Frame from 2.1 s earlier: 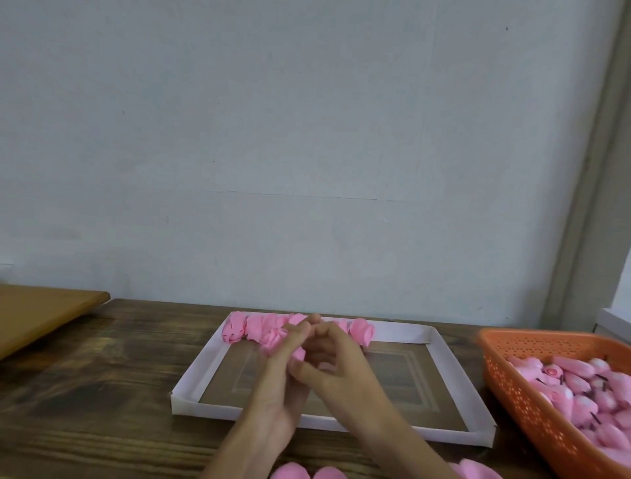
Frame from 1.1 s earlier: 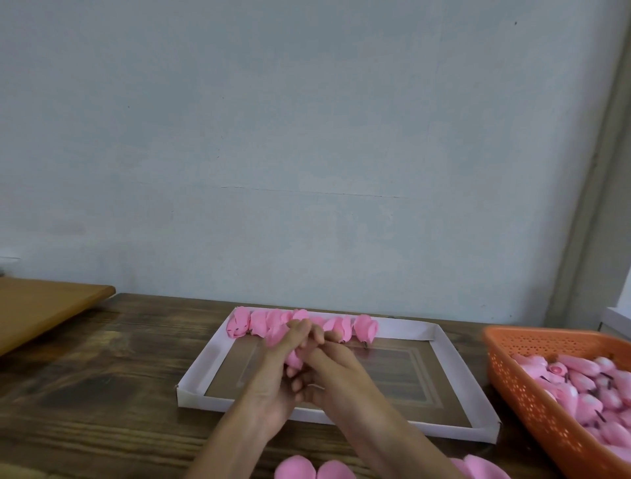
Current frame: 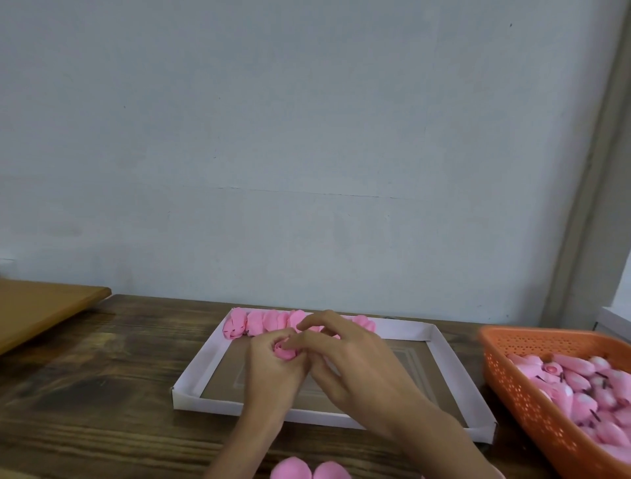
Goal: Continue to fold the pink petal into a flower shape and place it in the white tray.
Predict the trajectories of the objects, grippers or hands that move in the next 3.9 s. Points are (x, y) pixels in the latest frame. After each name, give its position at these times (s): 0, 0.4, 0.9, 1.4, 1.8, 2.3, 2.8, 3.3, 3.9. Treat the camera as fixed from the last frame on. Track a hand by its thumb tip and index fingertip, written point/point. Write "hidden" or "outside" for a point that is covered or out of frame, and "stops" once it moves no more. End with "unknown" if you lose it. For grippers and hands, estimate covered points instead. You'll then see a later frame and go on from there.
pink foam rose: (285, 349) (284, 354) (284, 357) (287, 354) (289, 352) (281, 342) (301, 354) (305, 351) (323, 359)
left hand: (312, 341)/(308, 360) (298, 315)/(312, 323) (305, 315)/(314, 338) (313, 316)/(312, 348) (292, 302)/(287, 348) (314, 331)/(302, 357) (325, 352)/(335, 355) (331, 351)/(314, 316) (348, 378)/(332, 307)
right hand: (311, 354)/(282, 345) (281, 377)/(288, 340) (290, 354)/(279, 356) (293, 352)/(279, 366) (283, 360)/(275, 362) (329, 332)/(326, 333) (307, 358)/(294, 351) (300, 360)/(304, 349) (316, 366)/(319, 362)

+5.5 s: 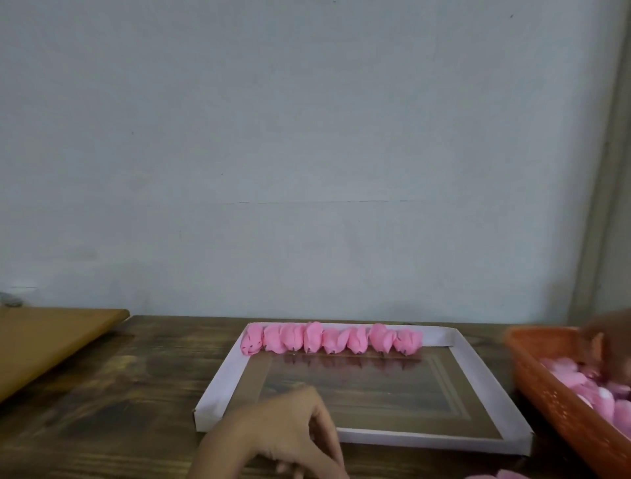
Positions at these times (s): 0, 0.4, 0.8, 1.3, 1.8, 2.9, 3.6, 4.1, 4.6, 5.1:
pink lobed petal sheet: hidden hidden hidden (303, 347) (315, 367) (301, 368) (304, 369) (308, 367) (311, 363) (319, 364)
pink flower bud core: hidden hidden hidden hidden (336, 329) (314, 340) (318, 338) (320, 331) (319, 329) (324, 332)

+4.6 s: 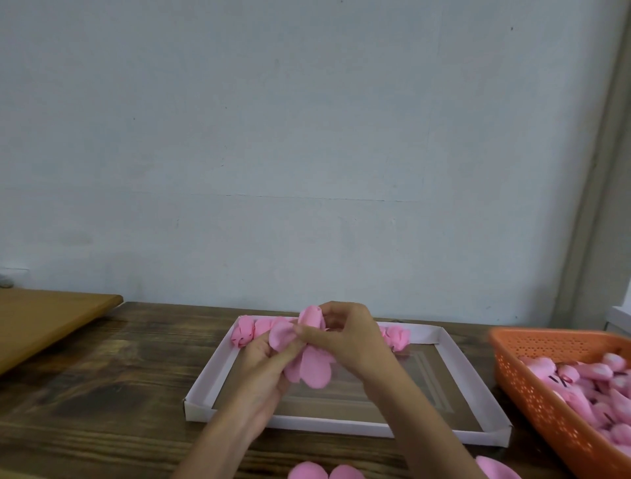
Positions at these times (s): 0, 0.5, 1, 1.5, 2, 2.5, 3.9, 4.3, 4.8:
pink lobed petal sheet: (304, 351) (312, 352) (314, 352) (318, 342) (317, 351) (325, 336) (287, 378) (284, 380) (278, 384)
pink flower bud core: (313, 319) (317, 322) (316, 321) (325, 312) (322, 317) (338, 305) (285, 349) (281, 351) (268, 359)
left hand: (310, 329)/(313, 322) (288, 326)/(292, 321) (279, 313)/(302, 325) (305, 318)/(309, 308) (299, 318)/(312, 316) (308, 337)/(311, 330) (260, 324)/(290, 333) (252, 321)/(297, 335) (237, 320)/(288, 335)
right hand: (295, 328)/(303, 322) (303, 331)/(311, 326) (298, 333)/(312, 328) (304, 323)/(326, 309) (304, 332)/(312, 314) (325, 318)/(336, 309) (264, 371)/(289, 338) (265, 368)/(286, 343) (264, 355)/(265, 348)

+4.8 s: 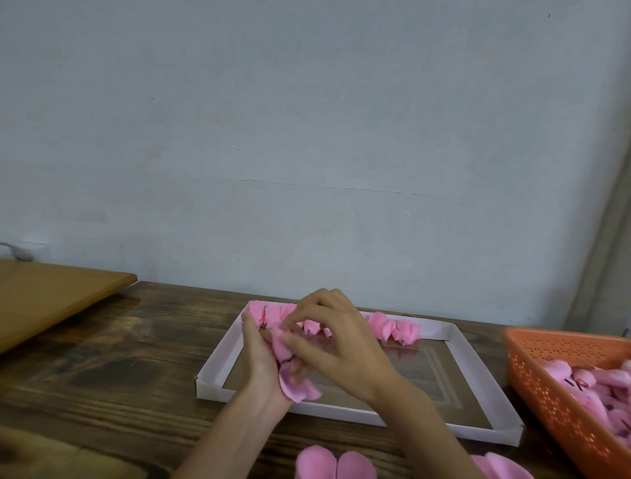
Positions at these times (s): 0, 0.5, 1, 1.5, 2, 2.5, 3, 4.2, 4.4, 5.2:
pink lobed petal sheet: (290, 368) (274, 354) (287, 355) (286, 355) (263, 351) (256, 344) (251, 345) (257, 342) (265, 343) (271, 343)
pink flower bud core: (281, 343) (267, 340) (278, 337) (279, 338) (254, 339) (250, 340) (250, 342) (256, 339) (263, 341) (269, 340)
left hand: (250, 303)/(300, 321) (232, 318)/(280, 327) (252, 299)/(305, 318) (260, 295)/(302, 321) (229, 307)/(271, 325) (224, 308)/(271, 319) (223, 311)/(270, 319) (236, 303)/(277, 325) (240, 302)/(289, 324) (255, 301)/(294, 325)
right hand: (278, 338)/(280, 332) (276, 377)/(273, 365) (279, 348)/(283, 340) (276, 336)/(299, 335) (276, 372)/(286, 375) (263, 358)/(283, 347) (256, 358)/(265, 356) (263, 350)/(269, 338) (274, 343)/(275, 342) (279, 340)/(289, 342)

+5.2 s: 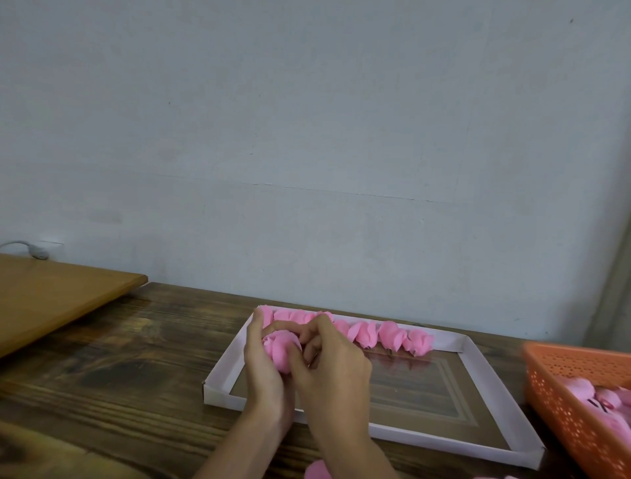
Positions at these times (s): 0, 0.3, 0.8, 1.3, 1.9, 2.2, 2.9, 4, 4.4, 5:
pink lobed petal sheet: (281, 351) (276, 348) (267, 345) (268, 348) (286, 336) (298, 340) (307, 347) (282, 357) (281, 334) (278, 345)
pink flower bud core: (279, 348) (274, 345) (266, 342) (267, 345) (285, 333) (297, 339) (306, 346) (288, 336) (281, 332) hidden
left hand: (265, 307)/(305, 333) (262, 306)/(293, 330) (257, 301)/(280, 329) (239, 303)/(282, 329) (313, 336)/(307, 312) (339, 352)/(318, 318) (340, 360)/(334, 331) (296, 308)/(284, 331) (314, 333)/(303, 321) (288, 317)/(279, 310)
right hand: (289, 348)/(299, 350) (285, 355)/(287, 352) (277, 353)/(280, 347) (269, 358)/(278, 341) (290, 348)/(311, 338) (330, 351)/(310, 328) (320, 355)/(299, 341) (297, 346)/(300, 357) (315, 343)/(275, 334) (282, 354)/(290, 332)

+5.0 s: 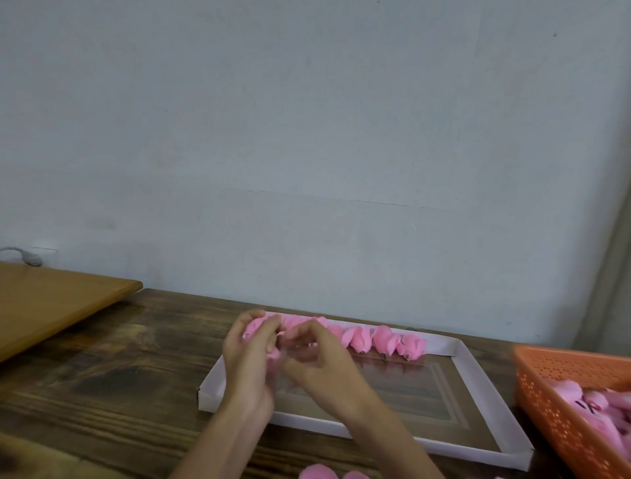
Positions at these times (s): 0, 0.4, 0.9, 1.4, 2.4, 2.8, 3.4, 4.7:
pink lobed petal sheet: (272, 351) (277, 356) (277, 353) (283, 334) (272, 349) (279, 352) (271, 356) (271, 356)
left hand: (282, 322)/(273, 316) (283, 307)/(278, 339) (275, 300)/(271, 332) (321, 338)/(319, 335) (279, 307)/(286, 330) (289, 309)/(298, 339) (280, 314)/(275, 339) (282, 318)/(278, 331)
right hand: (276, 359)/(284, 338) (284, 349)/(270, 358) (276, 355)/(264, 365) (298, 330)/(271, 347) (266, 361)/(274, 343) (287, 345)/(273, 357) (332, 462)/(309, 450) (313, 456)/(290, 456)

